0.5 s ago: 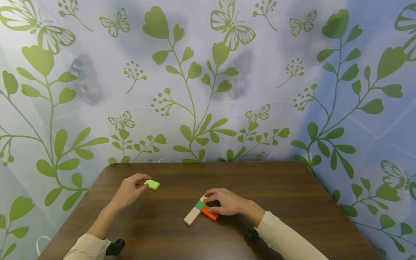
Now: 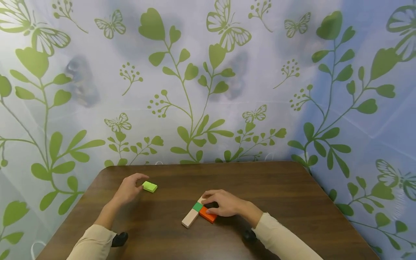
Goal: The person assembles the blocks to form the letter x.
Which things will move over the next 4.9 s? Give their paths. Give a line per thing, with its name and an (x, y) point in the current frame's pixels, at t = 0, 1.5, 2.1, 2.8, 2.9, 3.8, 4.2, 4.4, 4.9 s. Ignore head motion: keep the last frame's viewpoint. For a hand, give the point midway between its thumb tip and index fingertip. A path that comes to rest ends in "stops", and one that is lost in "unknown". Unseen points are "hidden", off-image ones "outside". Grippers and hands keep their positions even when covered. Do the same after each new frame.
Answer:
lime green rectangular block: (150, 186) (151, 187) (152, 186) (165, 187) (167, 187) (179, 195) (183, 197) (186, 198) (188, 201)
left hand: (147, 183) (153, 189) (154, 189) (167, 188) (169, 189) (182, 197) (186, 199) (188, 200) (190, 203)

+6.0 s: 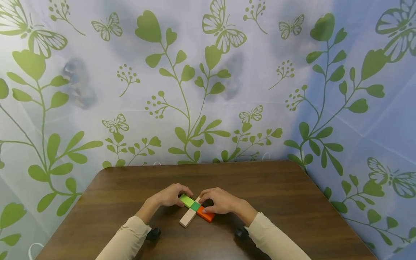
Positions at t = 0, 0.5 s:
left hand: (191, 202) (186, 192)
right hand: (203, 209) (205, 199)

